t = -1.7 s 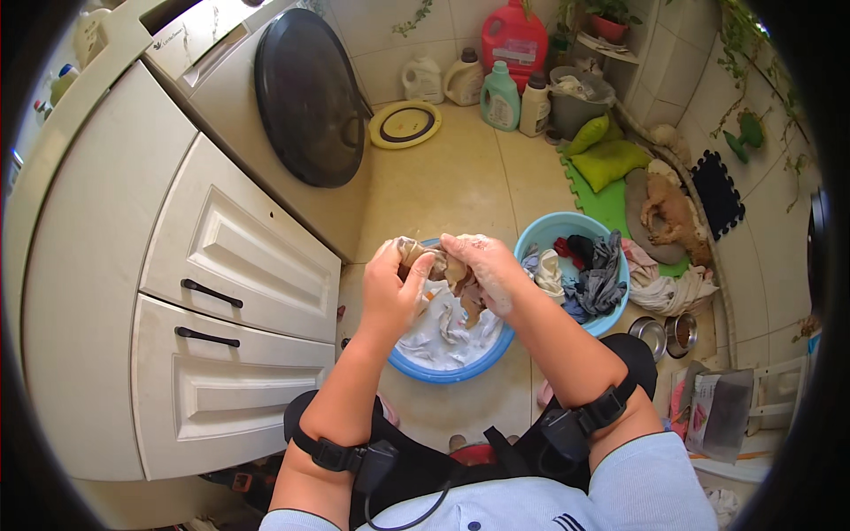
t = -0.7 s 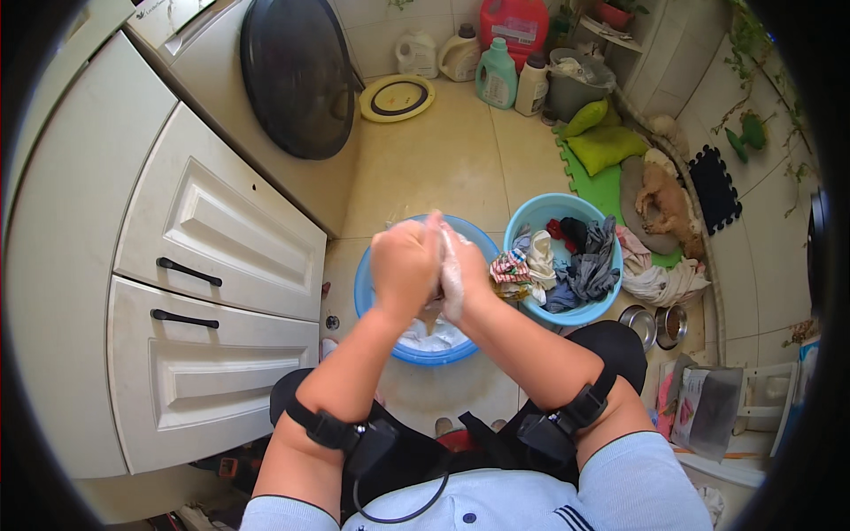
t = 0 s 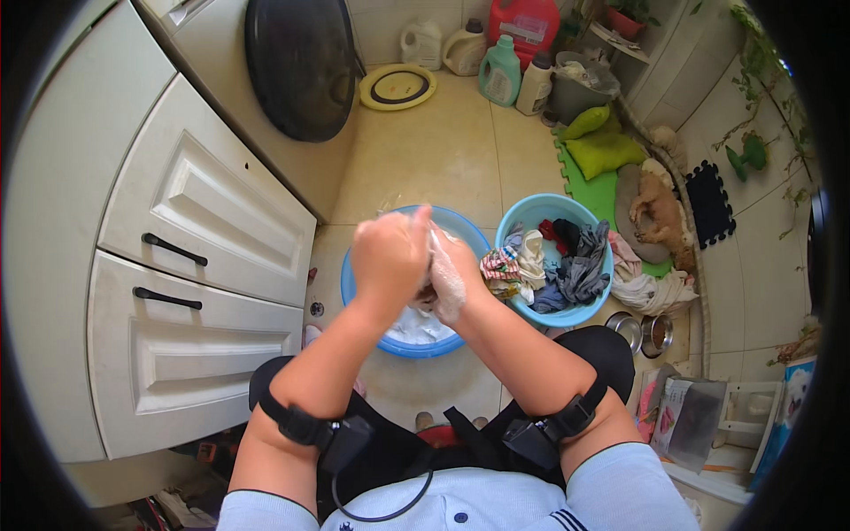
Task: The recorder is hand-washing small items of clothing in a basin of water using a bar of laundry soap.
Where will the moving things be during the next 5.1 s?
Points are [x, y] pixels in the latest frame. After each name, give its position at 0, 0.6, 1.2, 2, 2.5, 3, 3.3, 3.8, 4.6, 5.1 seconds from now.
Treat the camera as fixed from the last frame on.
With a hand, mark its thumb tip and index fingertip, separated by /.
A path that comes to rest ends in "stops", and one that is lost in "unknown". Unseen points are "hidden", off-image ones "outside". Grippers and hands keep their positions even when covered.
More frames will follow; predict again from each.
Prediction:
beige and brown soapy garment: [426, 289] [433, 293] hidden hidden hidden [427, 268] [419, 256] [436, 234] [457, 232] [420, 274]
left hand: [429, 218]/[417, 249] [440, 227]/[428, 257] [453, 236]/[439, 265] [444, 238]/[431, 265] [455, 242]/[436, 266] [420, 208]/[408, 242] [408, 195]/[403, 239] [438, 220]/[434, 227] [465, 236]/[442, 263] [415, 202]/[405, 235]
right hand: [434, 217]/[415, 240] [435, 221]/[420, 240] [444, 228]/[418, 244] [441, 237]/[416, 250] [436, 228]/[413, 245] [434, 218]/[410, 237] [427, 211]/[412, 238] [473, 178]/[452, 197] [454, 215]/[435, 235] [413, 224]/[409, 247]

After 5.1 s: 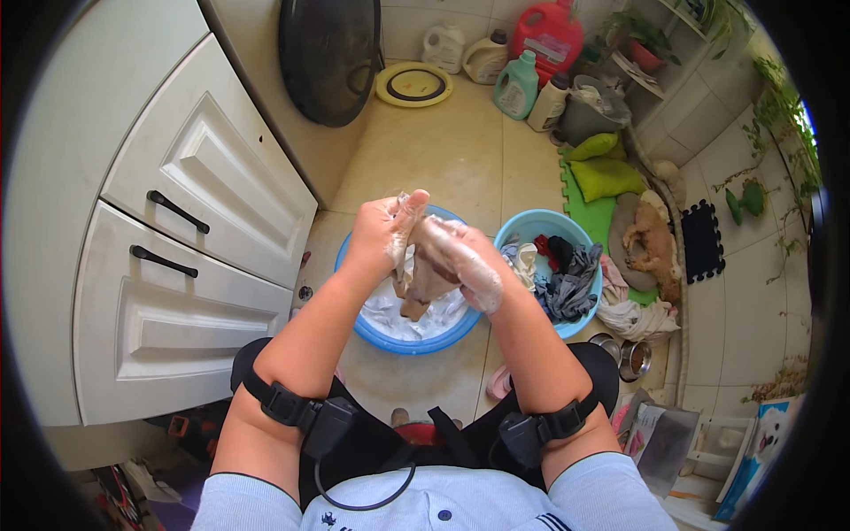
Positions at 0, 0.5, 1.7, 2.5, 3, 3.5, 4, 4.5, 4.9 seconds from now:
beige and brown soapy garment: [424, 268] [458, 246] [435, 261] [456, 237] [438, 241] [442, 239] [437, 234] [428, 238] [441, 225]
left hand: [428, 198]/[413, 229] [449, 269]/[445, 256] [429, 207]/[419, 231] [433, 265]/[414, 262] [454, 224]/[429, 246] [450, 229]/[429, 255] [443, 224]/[427, 248] [435, 220]/[414, 234] [444, 228]/[435, 240]
right hand: [425, 219]/[416, 241] [505, 185]/[483, 193] [458, 215]/[435, 234] [500, 198]/[481, 206] [455, 208]/[435, 220] [444, 218]/[422, 227] [444, 217]/[422, 225] [452, 217]/[443, 225] [479, 194]/[464, 206]

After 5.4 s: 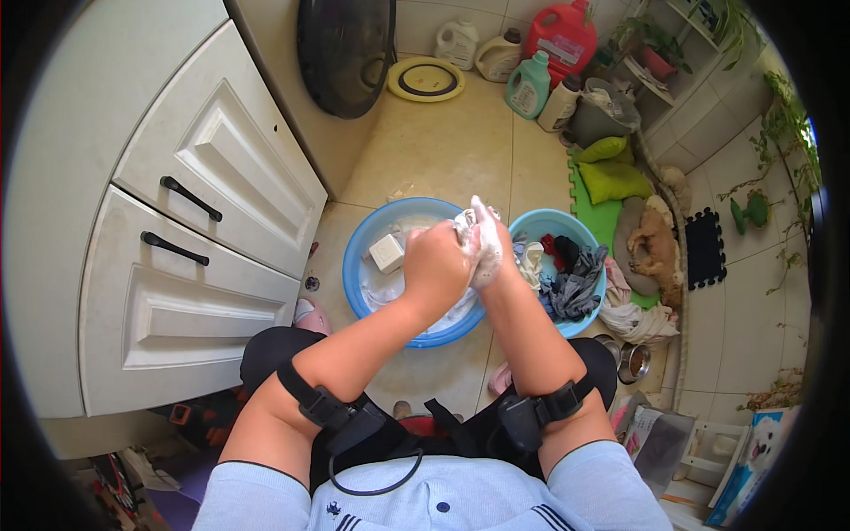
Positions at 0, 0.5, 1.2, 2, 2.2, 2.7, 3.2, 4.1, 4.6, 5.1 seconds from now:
beige and brown soapy garment: [466, 228] [445, 229] [455, 234] [454, 214] [456, 215] [437, 220] [448, 224] [452, 224] [450, 222] [458, 215]
left hand: [470, 221]/[456, 238] [452, 214]/[443, 234] [461, 220]/[449, 242] [442, 221]/[429, 221] [442, 222]/[431, 224] [458, 212]/[439, 234] [457, 211]/[445, 234] [467, 215]/[450, 237] [465, 209]/[446, 231] [434, 184]/[422, 208]
right hand: [468, 201]/[443, 208] [460, 208]/[440, 208] [463, 213]/[443, 215] [508, 191]/[498, 190] [510, 191]/[497, 191] [458, 204]/[441, 215] [458, 203]/[440, 214] [464, 203]/[451, 217] [467, 208]/[447, 220] [515, 189]/[504, 197]

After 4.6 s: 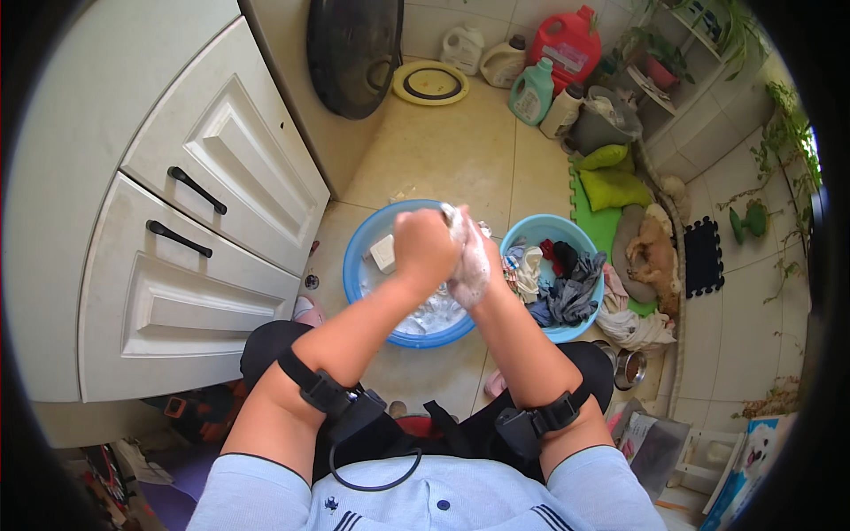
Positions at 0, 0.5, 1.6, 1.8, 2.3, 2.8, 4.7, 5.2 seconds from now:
beige and brown soapy garment: [453, 223] [460, 217] [453, 232] [455, 229] [452, 208] [435, 220] [467, 218] [480, 236]
left hand: [467, 211]/[449, 232] [439, 186]/[426, 209] [456, 191]/[435, 217] [472, 211]/[453, 231] [434, 183]/[425, 196] [460, 207]/[445, 219] [443, 198]/[435, 222] [482, 223]/[464, 232]
right hand: [469, 210]/[449, 221] [517, 193]/[505, 201] [474, 197]/[453, 214] [484, 191]/[464, 209] [492, 189]/[486, 211] [460, 204]/[439, 216] [537, 193]/[512, 197] [473, 209]/[450, 216]

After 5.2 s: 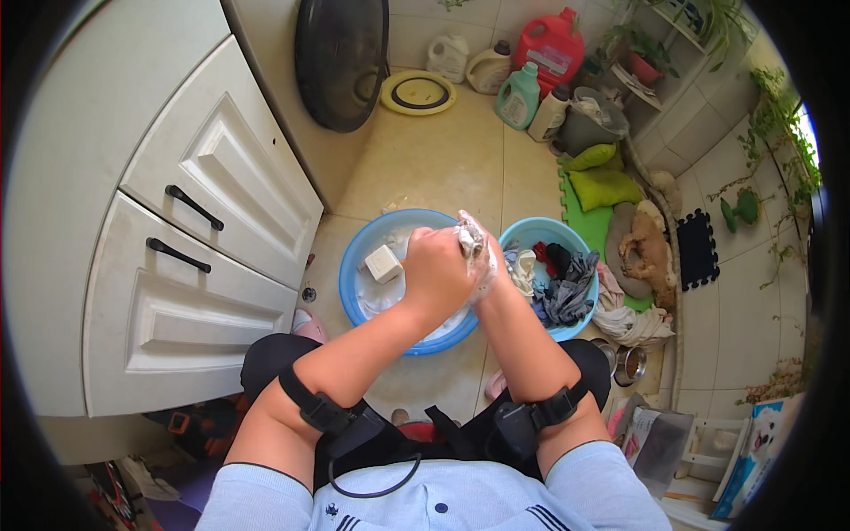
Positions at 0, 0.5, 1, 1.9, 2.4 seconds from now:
beige and brown soapy garment: [469, 242] [430, 220] [438, 241] [457, 257] [461, 235]
left hand: [470, 229]/[453, 238] [451, 216]/[438, 235] [441, 211]/[430, 226] [426, 198]/[438, 218] [465, 247]/[464, 237]
right hand: [462, 216]/[439, 223] [456, 213]/[430, 220] [453, 215]/[430, 218] [492, 208]/[487, 210] [487, 197]/[482, 200]

